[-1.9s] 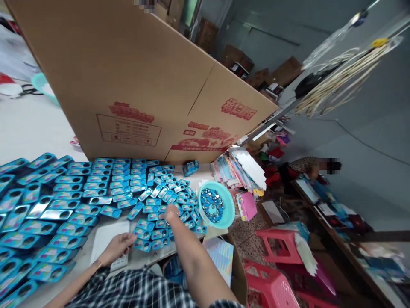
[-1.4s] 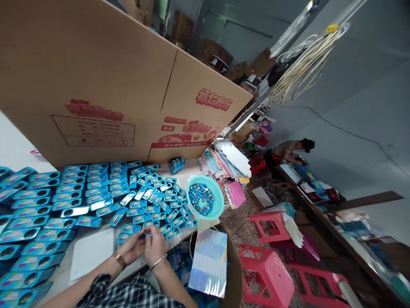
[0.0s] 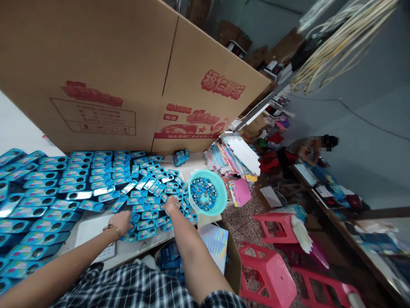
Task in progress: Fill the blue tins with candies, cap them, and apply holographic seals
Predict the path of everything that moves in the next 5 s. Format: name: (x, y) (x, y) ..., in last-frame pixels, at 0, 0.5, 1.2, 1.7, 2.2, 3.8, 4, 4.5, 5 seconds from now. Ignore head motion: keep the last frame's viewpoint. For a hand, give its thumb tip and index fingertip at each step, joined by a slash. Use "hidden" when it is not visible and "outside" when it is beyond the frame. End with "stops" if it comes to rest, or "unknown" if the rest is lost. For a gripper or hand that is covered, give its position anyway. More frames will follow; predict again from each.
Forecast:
handful of blue and silver candies: hidden hidden hidden (199, 187) (201, 185) (121, 237) hidden hidden hidden
handful of blue and silver candies: hidden hidden hidden (212, 193) hidden (165, 219) (165, 222) hidden hidden
left hand: (131, 226)/(128, 224) (189, 193)/(188, 192) (202, 188)/(201, 185) (204, 183)/(204, 183) (204, 180)/(205, 179) (127, 241)/(125, 237) (132, 237)/(128, 234) (138, 226)/(136, 226) (140, 227)/(139, 224)
right hand: (161, 208)/(164, 204) (206, 195)/(206, 193) (202, 186)/(200, 184) (216, 188)/(213, 190) unknown

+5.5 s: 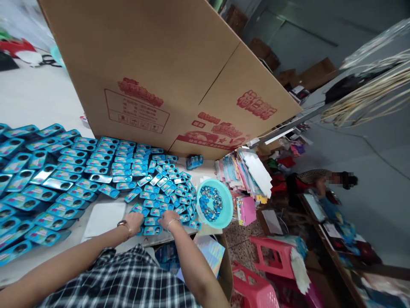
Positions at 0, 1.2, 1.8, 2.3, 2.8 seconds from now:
right hand: (159, 221)/(162, 222) (173, 220)/(176, 217) (164, 223)/(170, 218) (157, 223)/(164, 218) (156, 222)/(163, 218)

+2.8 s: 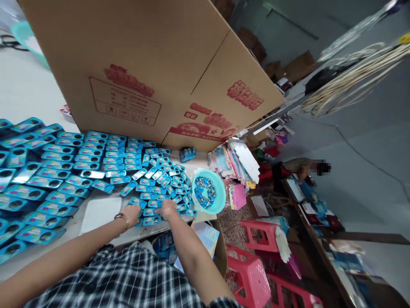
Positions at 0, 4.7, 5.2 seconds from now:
right hand: (155, 213)/(161, 210) (106, 155)/(106, 158) (102, 149)/(100, 148)

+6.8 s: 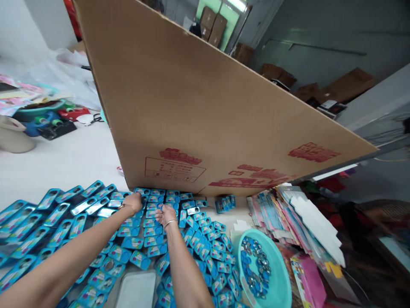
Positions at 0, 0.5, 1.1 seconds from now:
left hand: (144, 202)/(140, 200) (144, 200)/(140, 201) (102, 227)/(108, 215)
right hand: (163, 205)/(159, 206) (147, 202)/(145, 200) (143, 200)/(147, 200)

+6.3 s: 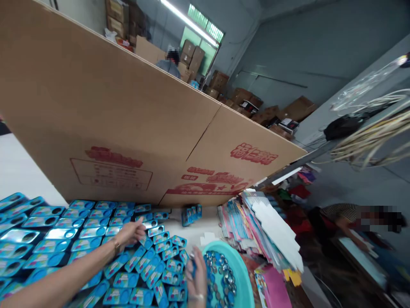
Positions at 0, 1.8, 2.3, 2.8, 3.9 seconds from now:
handful of blue and silver candies: (193, 267) hidden (181, 230) hidden hidden
left hand: (145, 218)/(144, 229) (151, 206)/(146, 211) (153, 208)/(147, 215) (152, 255)/(156, 237) (149, 260)/(155, 235)
right hand: (183, 249)/(182, 245) (164, 217)/(167, 216) (179, 224)/(180, 224) (159, 228)/(162, 226) (156, 224)/(158, 219)

